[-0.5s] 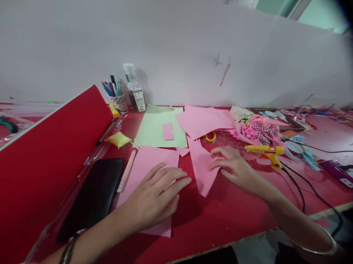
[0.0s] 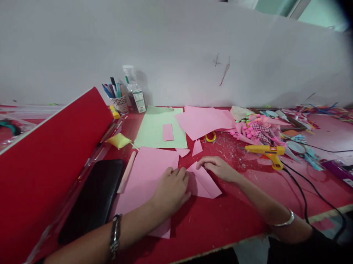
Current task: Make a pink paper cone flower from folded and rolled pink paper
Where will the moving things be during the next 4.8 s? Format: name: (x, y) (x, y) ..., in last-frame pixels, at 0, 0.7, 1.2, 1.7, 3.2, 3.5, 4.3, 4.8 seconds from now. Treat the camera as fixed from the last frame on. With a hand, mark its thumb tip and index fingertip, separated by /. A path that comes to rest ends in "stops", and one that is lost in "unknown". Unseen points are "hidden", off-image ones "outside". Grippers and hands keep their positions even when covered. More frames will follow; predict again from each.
pink folding paper square: (200, 183) (198, 187) (199, 186) (197, 186) (193, 182) (191, 180) (193, 178) (196, 191)
long pink paper strip: hidden hidden hidden (206, 185) (226, 189) (215, 161) (157, 132) (157, 132)
left hand: (190, 189)/(187, 179) (189, 188)/(190, 176) (189, 186)/(190, 178) (186, 189)/(193, 183) (207, 221)/(209, 191) (207, 221)/(207, 190) (182, 189)/(191, 164) (182, 183)/(186, 195)
right hand: (205, 164)/(196, 170) (197, 170)/(193, 169) (202, 172)/(200, 167) (205, 177)/(200, 177) (228, 191)/(226, 194) (219, 164)/(213, 165) (191, 148)/(183, 144) (216, 190)/(201, 186)

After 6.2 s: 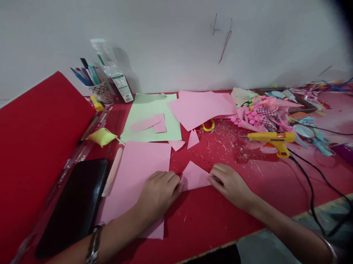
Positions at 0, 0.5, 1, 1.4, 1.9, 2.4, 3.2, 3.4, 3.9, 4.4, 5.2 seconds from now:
pink folding paper square: (194, 177) (195, 177) (194, 177) (194, 178) (193, 175) (193, 176) (190, 176) (190, 176) (187, 176) (187, 175) (191, 176)
left hand: (181, 182)/(176, 188) (176, 181)/(176, 187) (178, 180)/(175, 184) (176, 187)/(189, 174) (182, 191)/(187, 166) (183, 187)/(176, 189) (175, 179)/(175, 183) (175, 183)/(177, 179) (167, 186)/(182, 176) (166, 188)/(182, 176) (166, 189)/(183, 177)
right hand: (209, 176)/(213, 184) (208, 174)/(215, 182) (210, 172)/(214, 181) (210, 173)/(214, 181) (206, 179)/(211, 182) (205, 180)/(214, 187) (202, 173)/(209, 180) (203, 172)/(209, 179) (200, 179)/(189, 176) (197, 189)/(181, 191) (238, 181)/(219, 180)

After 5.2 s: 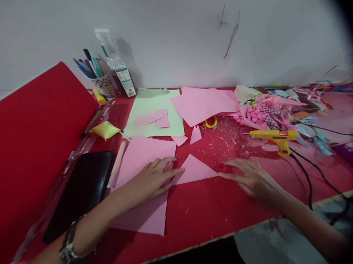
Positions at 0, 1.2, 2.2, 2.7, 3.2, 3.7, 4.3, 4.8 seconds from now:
pink folding paper square: (193, 170) (202, 147) (194, 168) (183, 180) (182, 172) (179, 180) (192, 145) (171, 151)
left hand: (168, 182)/(185, 171) (191, 153)/(191, 155) (140, 146)/(140, 153) (177, 166)/(172, 175) (172, 167)/(163, 178) (175, 165)/(172, 171) (141, 151)/(140, 157) (177, 167)/(181, 151)
right hand: (238, 176)/(220, 175) (216, 139)/(202, 135) (210, 147)/(227, 160) (187, 163)/(184, 165) (210, 149)/(208, 155) (185, 166)/(192, 171) (210, 141)/(214, 152) (185, 152)/(188, 163)

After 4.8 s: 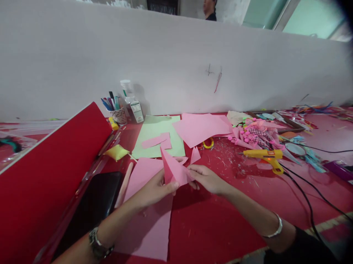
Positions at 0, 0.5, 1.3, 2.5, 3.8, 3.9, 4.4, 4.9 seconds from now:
pink folding paper square: (175, 170) (175, 174) (182, 179) (181, 170) (184, 185) (183, 188) (183, 184) (181, 181)
left hand: (181, 183)/(184, 170) (186, 183)/(189, 179) (176, 175)/(174, 194) (182, 177)/(179, 185) (184, 198)/(185, 195) (186, 200)/(188, 196) (186, 190)/(188, 197) (185, 184)/(188, 191)
right hand: (187, 171)/(190, 181) (185, 188)/(181, 167) (201, 175)/(191, 172) (188, 180)/(186, 185) (186, 192)/(191, 199) (186, 196)/(190, 202) (188, 185)/(189, 191) (187, 184)/(186, 177)

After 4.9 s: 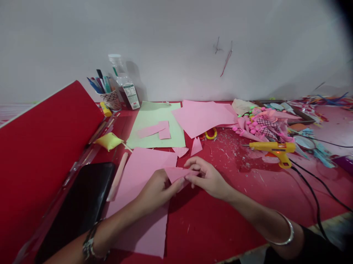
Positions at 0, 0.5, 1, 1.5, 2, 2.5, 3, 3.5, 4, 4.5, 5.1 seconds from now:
pink folding paper square: (180, 175) (181, 174) (187, 174) (187, 175) (188, 179) (188, 177) (184, 177) (188, 179) (188, 178) (187, 180) (184, 176)
left hand: (184, 179)/(187, 186) (185, 178)/(175, 199) (184, 178)/(178, 195) (184, 176)/(178, 195) (184, 178)/(176, 191) (183, 176)/(183, 200) (174, 172)/(170, 193) (180, 176)/(178, 201) (185, 178)/(178, 199) (186, 178)/(176, 192) (178, 171)/(175, 188)
right hand: (187, 178)/(186, 170) (186, 177)/(190, 183) (189, 169)/(194, 180) (188, 172)/(195, 186) (186, 178)/(194, 196) (188, 176)/(195, 192) (187, 192)/(178, 168) (185, 179)/(185, 180) (187, 174)/(187, 168) (186, 176)/(198, 186) (189, 184)/(179, 178)

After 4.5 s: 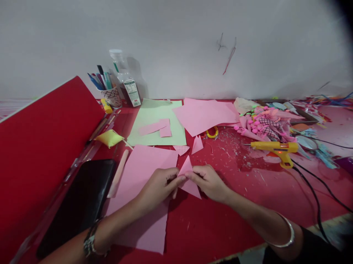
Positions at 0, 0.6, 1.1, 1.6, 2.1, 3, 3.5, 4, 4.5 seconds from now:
pink folding paper square: (188, 178) (185, 175) (185, 172) (187, 171) (191, 178) (191, 176) (190, 168) (193, 167) (184, 174)
left hand: (186, 177)/(177, 190) (179, 169)/(175, 186) (181, 177)/(184, 197) (187, 181)/(186, 195) (190, 187)/(190, 202) (189, 184)/(187, 202) (187, 177)/(180, 198) (177, 169)/(176, 192) (185, 176)/(181, 191)
right hand: (187, 174)/(198, 184) (190, 183)/(180, 176) (188, 175)/(195, 177) (187, 176)/(189, 166) (186, 183)/(189, 189) (187, 179)/(192, 192) (189, 176)/(197, 186) (196, 169)/(207, 182) (185, 195)/(192, 194)

